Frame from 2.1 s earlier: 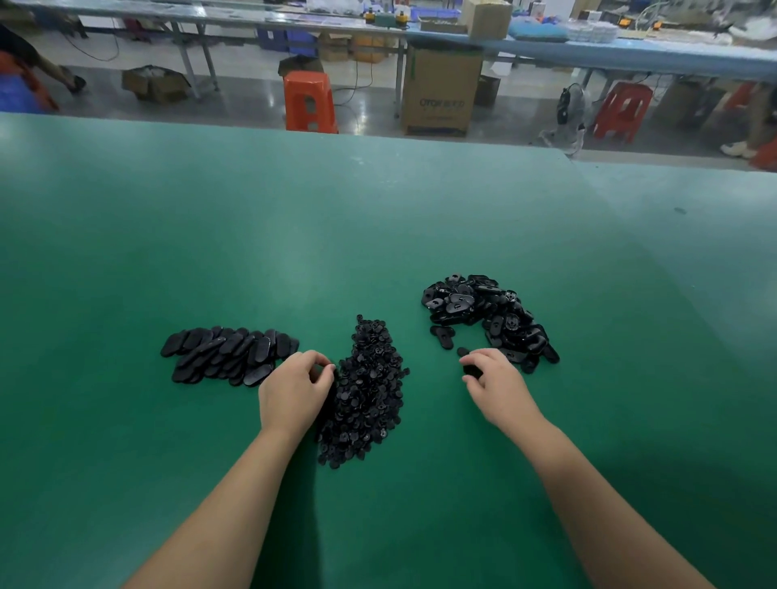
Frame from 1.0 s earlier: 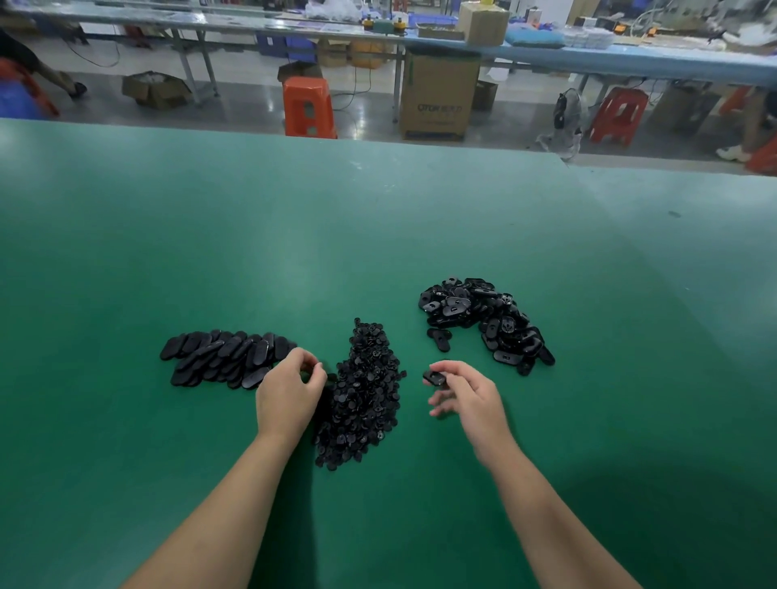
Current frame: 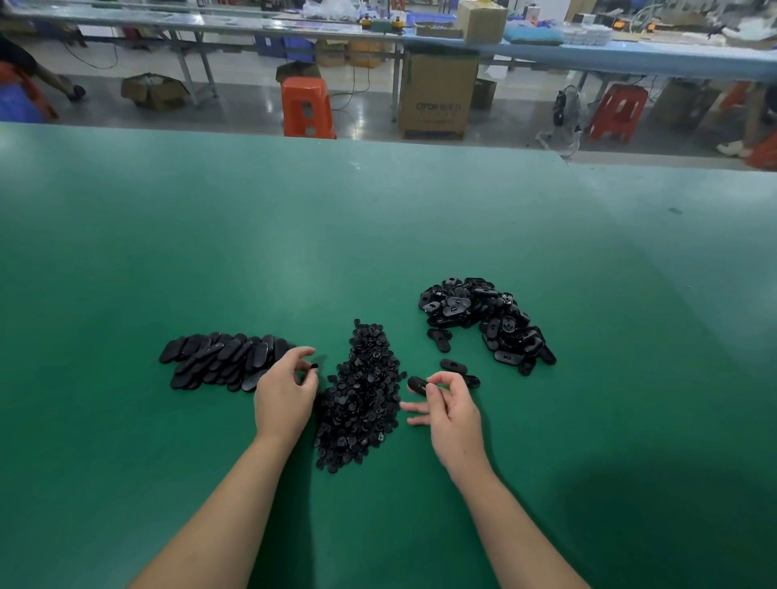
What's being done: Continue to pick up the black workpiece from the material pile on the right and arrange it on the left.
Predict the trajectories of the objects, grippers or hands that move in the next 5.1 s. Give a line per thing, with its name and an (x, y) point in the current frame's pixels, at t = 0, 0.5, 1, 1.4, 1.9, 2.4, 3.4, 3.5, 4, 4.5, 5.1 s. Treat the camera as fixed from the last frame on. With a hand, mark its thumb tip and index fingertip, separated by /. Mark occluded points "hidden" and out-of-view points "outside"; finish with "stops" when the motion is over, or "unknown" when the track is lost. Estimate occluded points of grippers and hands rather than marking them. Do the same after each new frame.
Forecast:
black oval plastic shell: (419, 386) (426, 379) (431, 374) (423, 377) (421, 375) (431, 376) (414, 382) (418, 383) stops
small black plastic button: (312, 367) (312, 368) (336, 352) (373, 354) (411, 375) (424, 377) hidden hidden hidden hidden hidden
left hand: (311, 372)/(314, 356) (309, 368)/(316, 360) (336, 356)/(335, 352) (375, 361)/(373, 356) (410, 377)/(407, 374) (423, 383)/(423, 380) (412, 385)/(403, 382) (415, 388)/(405, 385) (410, 388)/(412, 389) (414, 387)/(410, 390) (414, 385)/(422, 371)
right hand: (431, 387)/(424, 386) (434, 388)/(421, 371) (433, 383)/(426, 380) (426, 388)/(423, 379) (424, 391)/(424, 371) (428, 388)/(425, 382) (426, 383)/(414, 379) (421, 387)/(416, 371) (424, 392)/(414, 386) (420, 391)/(414, 385) (428, 384)/(422, 379)

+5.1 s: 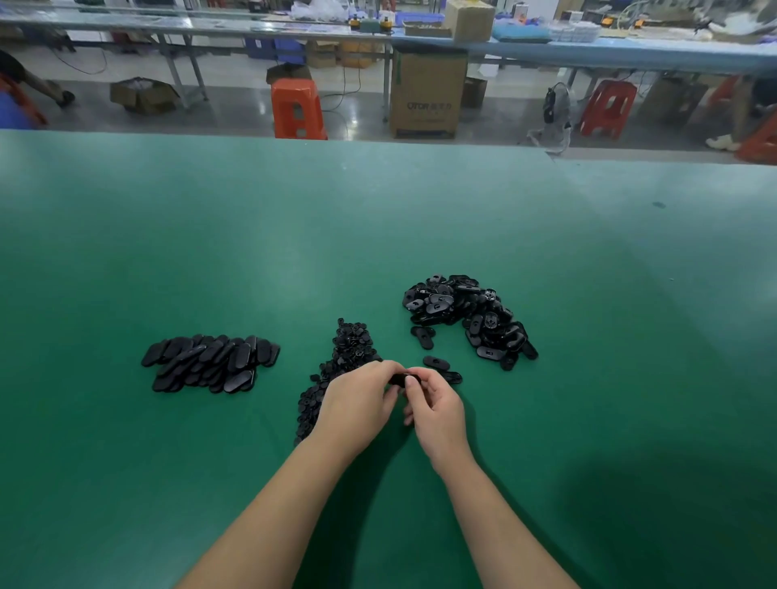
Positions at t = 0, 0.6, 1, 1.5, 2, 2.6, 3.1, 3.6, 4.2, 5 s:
black oval plastic shell: (402, 380) (190, 349) hidden hidden hidden hidden hidden hidden hidden hidden
black oval plastic shell: (452, 378) (452, 378) (452, 378) (452, 378) (447, 378) (442, 379) (428, 369) (411, 378) (421, 373) (421, 376)
left hand: (394, 383)/(402, 369) (198, 347)/(193, 342) (206, 336)/(207, 325) (307, 368)/(311, 368) (314, 371)/(315, 371) (303, 369)/(309, 370) (315, 375)/(308, 382) (312, 378)/(306, 385) (318, 380)/(312, 385) (324, 375)/(329, 370)
right hand: (409, 380)/(403, 376) (409, 382)/(398, 380) (406, 383)/(395, 383) (405, 386)/(393, 387) (424, 385)/(416, 380) (437, 386)/(449, 379) (436, 377)/(431, 376) (423, 382)/(414, 373) (413, 383)/(422, 359) (418, 380)/(425, 356)

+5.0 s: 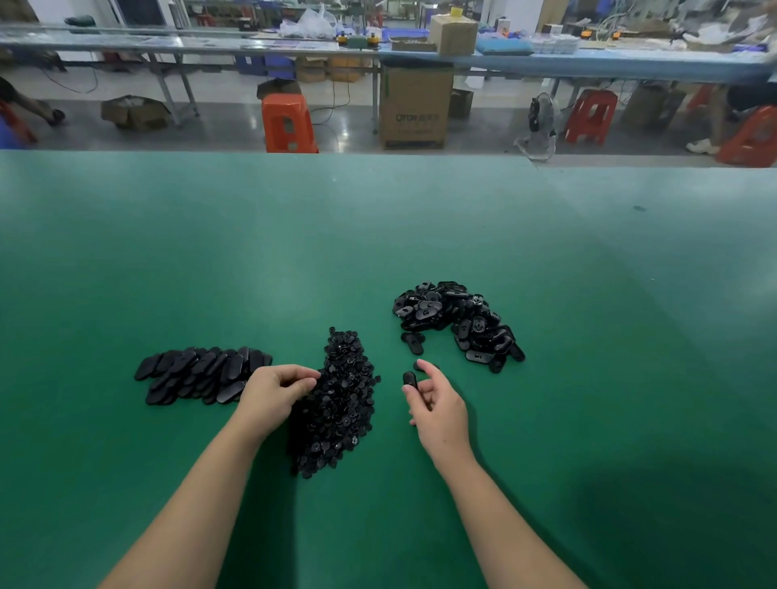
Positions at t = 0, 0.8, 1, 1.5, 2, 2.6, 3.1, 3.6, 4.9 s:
small black plastic button: (318, 378) (324, 384) (330, 385) (341, 366) (376, 365) (404, 373) hidden hidden hidden
left hand: (315, 383)/(321, 378) (319, 388)/(325, 383) (326, 387)/(332, 384) (336, 373)/(341, 365) (372, 371)/(376, 367) (401, 373)/(402, 373) (405, 377)/(411, 378) (411, 380)/(413, 379) (408, 382)/(410, 369)
right hand: (408, 386)/(414, 361) (412, 385)/(415, 381) (413, 384)/(410, 380) (421, 382)/(416, 378) stops

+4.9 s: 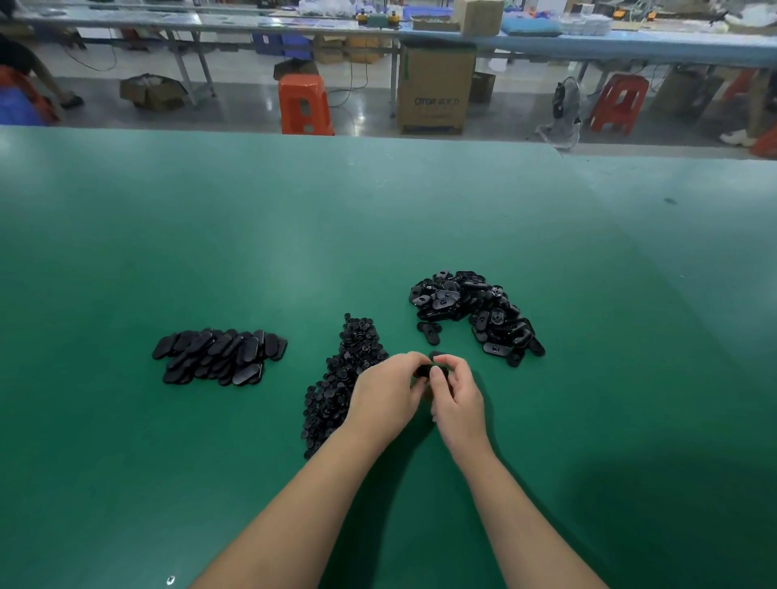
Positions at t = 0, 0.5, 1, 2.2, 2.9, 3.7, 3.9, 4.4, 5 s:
black oval plastic shell: (425, 370) (223, 348) hidden hidden hidden hidden hidden hidden hidden
black oval plastic shell: (438, 355) (438, 355) (438, 355) (421, 382) (427, 374) (426, 374) (430, 373) (439, 372) (440, 368)
small black plastic button: hidden hidden hidden hidden hidden (316, 364) (315, 363) (322, 359) (428, 367)
left hand: (424, 372)/(427, 359) (229, 349)/(219, 342) (295, 358)/(300, 356) (314, 363)/(315, 360) (311, 366)/(311, 367) (312, 367)/(318, 363) (311, 366)/(317, 363) (316, 362)/(323, 356) (425, 373)/(430, 371)
right hand: (434, 369)/(431, 363) (429, 371)/(424, 369) (428, 374)/(420, 371) (423, 383)/(430, 379) (429, 382)/(425, 370) (425, 379)/(418, 381) (427, 379)/(427, 377) (436, 375)/(439, 372) (444, 373)/(437, 368)

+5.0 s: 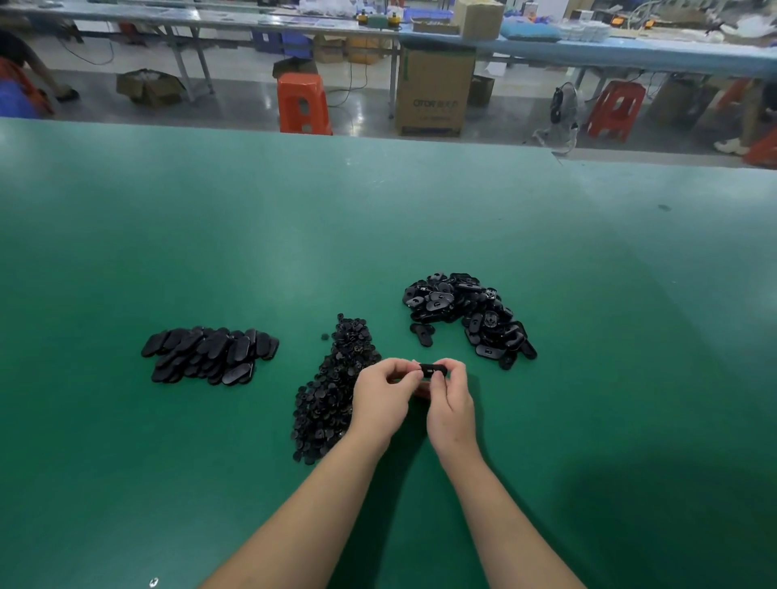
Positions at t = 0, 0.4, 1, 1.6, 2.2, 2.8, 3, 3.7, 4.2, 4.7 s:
black oval plastic shell: (432, 370) (422, 372) (420, 373) (419, 374) (424, 375) (427, 376) (425, 376) (195, 346) hidden hidden
left hand: (418, 375)/(423, 373) (408, 369)/(411, 372) (407, 373)/(412, 373) (415, 377)/(411, 377) (415, 375)/(414, 378) (415, 381)/(421, 380) (416, 377)/(419, 363) (199, 345)/(193, 338) (318, 330)/(323, 313) (317, 339)/(317, 343)
right hand: (437, 375)/(430, 370) (426, 378)/(418, 371) (426, 380)/(416, 370) (424, 380)/(415, 374) (424, 378)/(418, 374) (426, 374)/(425, 375) (425, 373)/(422, 375) (420, 377)/(414, 378) (411, 382)/(406, 380) (412, 382)/(406, 383)

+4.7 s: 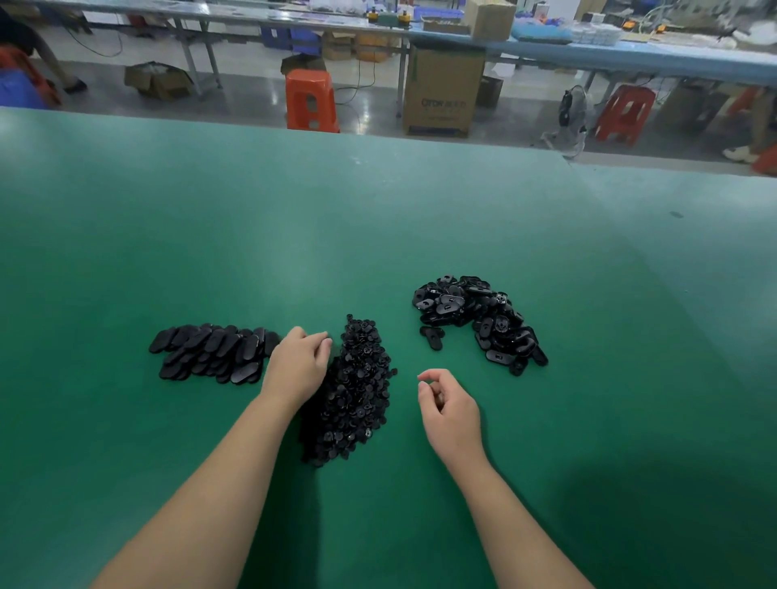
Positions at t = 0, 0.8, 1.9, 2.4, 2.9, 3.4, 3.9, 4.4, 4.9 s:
black oval plastic shell: (435, 342) (436, 348) (421, 377) (415, 379) (419, 379) (426, 379) (426, 379) (419, 377) (419, 375)
black oval plastic shell: (431, 332) (427, 338) (428, 351) stops
small black plastic button: hidden hidden hidden (316, 352) (413, 372) hidden hidden hidden hidden
left hand: (326, 340)/(326, 343) (316, 351)/(316, 380) (312, 357)/(312, 357) (313, 353)/(316, 355) (408, 367)/(414, 369) (413, 374)/(419, 373) (412, 373)/(419, 376) (413, 377)/(411, 376) (413, 379)/(412, 374)
right hand: (423, 386)/(417, 387) (433, 346)/(435, 339) (424, 388)/(421, 375) (423, 385)/(415, 371) (424, 386)/(415, 383) (424, 390)/(415, 372) stops

